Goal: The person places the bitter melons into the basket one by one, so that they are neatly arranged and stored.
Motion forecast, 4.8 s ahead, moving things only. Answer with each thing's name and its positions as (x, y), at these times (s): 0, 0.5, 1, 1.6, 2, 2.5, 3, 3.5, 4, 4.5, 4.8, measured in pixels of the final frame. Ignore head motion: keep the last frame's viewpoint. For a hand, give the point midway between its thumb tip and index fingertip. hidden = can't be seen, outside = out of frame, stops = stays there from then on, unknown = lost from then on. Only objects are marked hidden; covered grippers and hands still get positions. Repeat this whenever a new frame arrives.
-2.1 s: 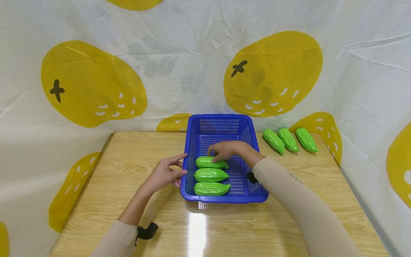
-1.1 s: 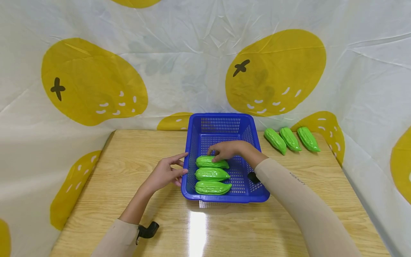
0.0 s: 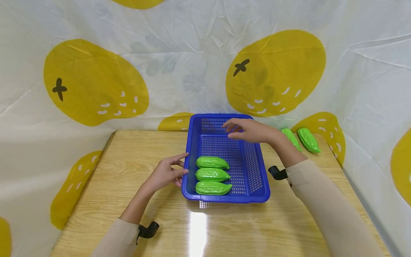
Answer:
green bitter melon: (276, 141) (276, 141) (276, 141) (275, 140) (275, 139) (274, 140) (272, 141) (271, 143) (274, 139) (274, 129) (272, 121)
right hand: (230, 133) (261, 120) (283, 126) (280, 135) (279, 137) (278, 138) (277, 141) (276, 141) (279, 138) (279, 128) (277, 120)

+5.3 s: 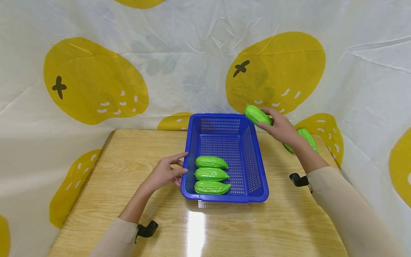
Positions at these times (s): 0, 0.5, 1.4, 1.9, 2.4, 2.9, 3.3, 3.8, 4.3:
green bitter melon: (259, 116) (244, 117) (224, 131) (217, 139) (214, 144) (214, 150) stops
right hand: (263, 115) (249, 115) (226, 129) (219, 138) (216, 143) (215, 148) stops

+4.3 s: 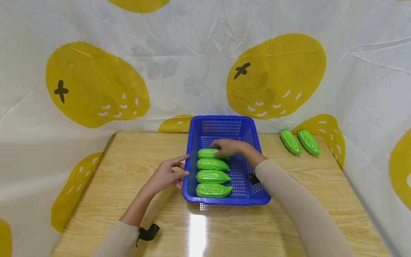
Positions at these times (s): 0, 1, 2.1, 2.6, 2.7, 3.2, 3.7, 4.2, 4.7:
right hand: (216, 152) (224, 135) (288, 120) (291, 127) (291, 129) (292, 135) (292, 139) (291, 139) (291, 136)

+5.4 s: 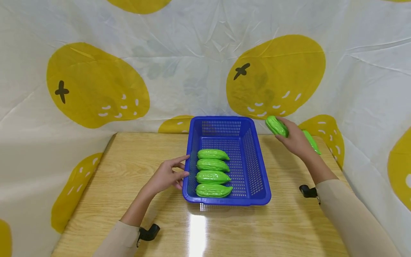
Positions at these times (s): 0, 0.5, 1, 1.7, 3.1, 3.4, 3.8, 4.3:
green bitter melon: (277, 127) (262, 121) (245, 116) (226, 122) (213, 141) (212, 144) stops
right hand: (281, 126) (265, 119) (248, 116) (230, 122) (216, 140) stops

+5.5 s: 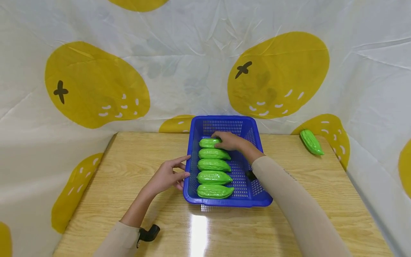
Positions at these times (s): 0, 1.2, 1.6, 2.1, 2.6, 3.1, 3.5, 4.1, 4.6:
right hand: (217, 142) (217, 141) (222, 133) (237, 117) (273, 118) (305, 124) (319, 130) (319, 138) (318, 139)

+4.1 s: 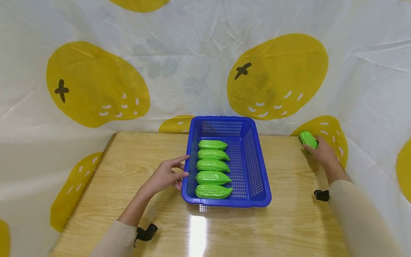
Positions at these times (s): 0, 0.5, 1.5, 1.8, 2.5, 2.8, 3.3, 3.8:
green bitter melon: (310, 141) (309, 140) (303, 136) (294, 133) (272, 123) (262, 120) (242, 118) (229, 119)
right hand: (318, 139) (316, 141) (308, 135) (298, 132) (279, 124) (268, 120) (249, 118) (237, 119)

